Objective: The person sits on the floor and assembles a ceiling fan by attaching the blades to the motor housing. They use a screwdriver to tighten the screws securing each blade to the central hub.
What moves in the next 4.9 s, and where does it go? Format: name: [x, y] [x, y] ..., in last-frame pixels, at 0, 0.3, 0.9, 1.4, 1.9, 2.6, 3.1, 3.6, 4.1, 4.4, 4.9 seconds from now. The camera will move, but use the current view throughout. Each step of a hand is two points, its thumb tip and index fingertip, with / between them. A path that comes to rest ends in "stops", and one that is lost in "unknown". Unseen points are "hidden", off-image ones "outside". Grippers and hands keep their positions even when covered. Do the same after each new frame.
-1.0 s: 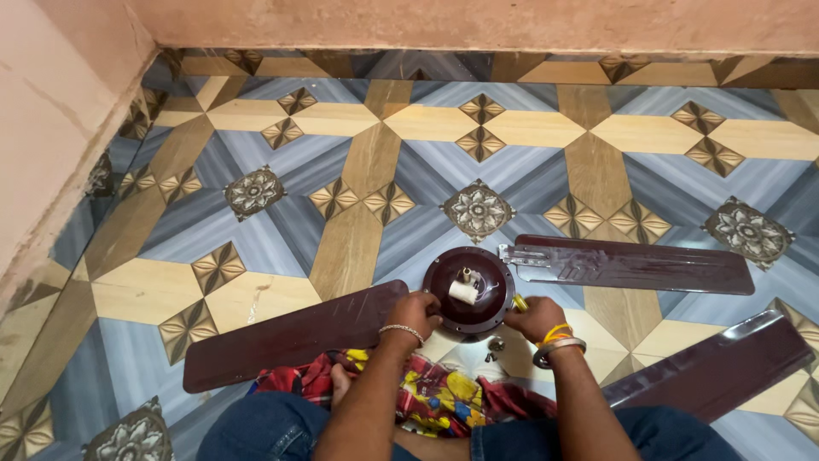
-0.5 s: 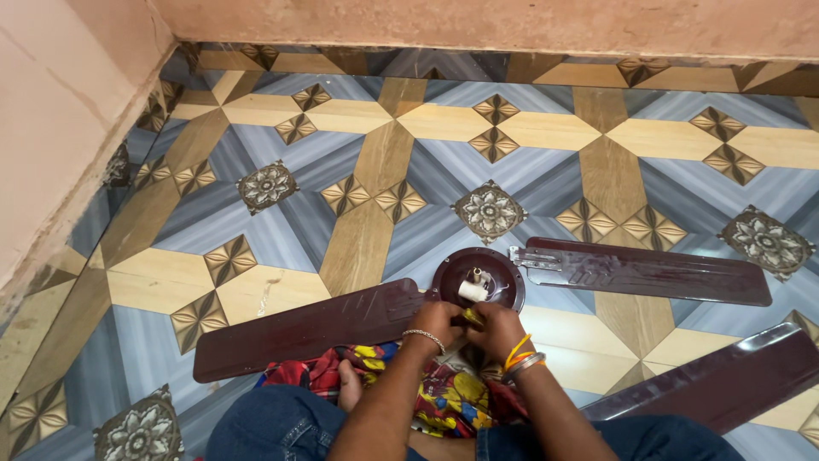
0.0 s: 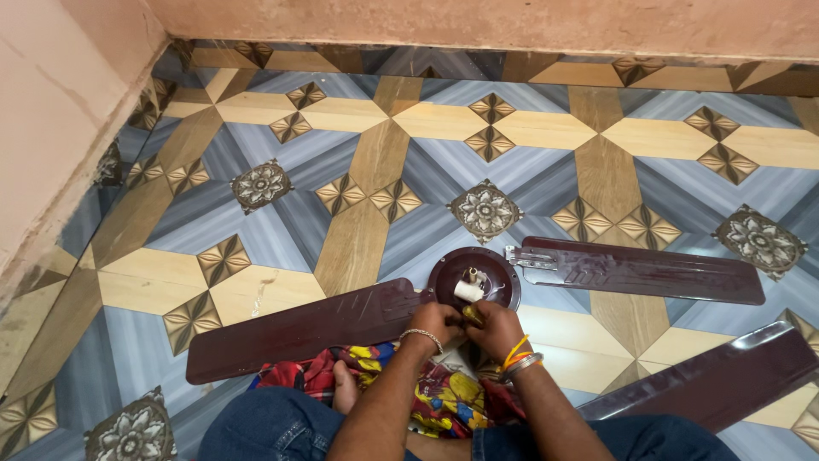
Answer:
yellow-handled screwdriver: [471, 312] [462, 320] [460, 321] [459, 322] [490, 292] [473, 304] [470, 307] stops
right hand: [470, 328]/[472, 313] [465, 333]/[470, 321] [464, 333]/[466, 320] [465, 332]/[465, 318] [488, 297]/[480, 285] [467, 312]/[470, 297] [463, 315]/[467, 298] [461, 319]/[466, 301] [460, 320]/[464, 301] [459, 320]/[463, 301] [456, 323]/[468, 306]

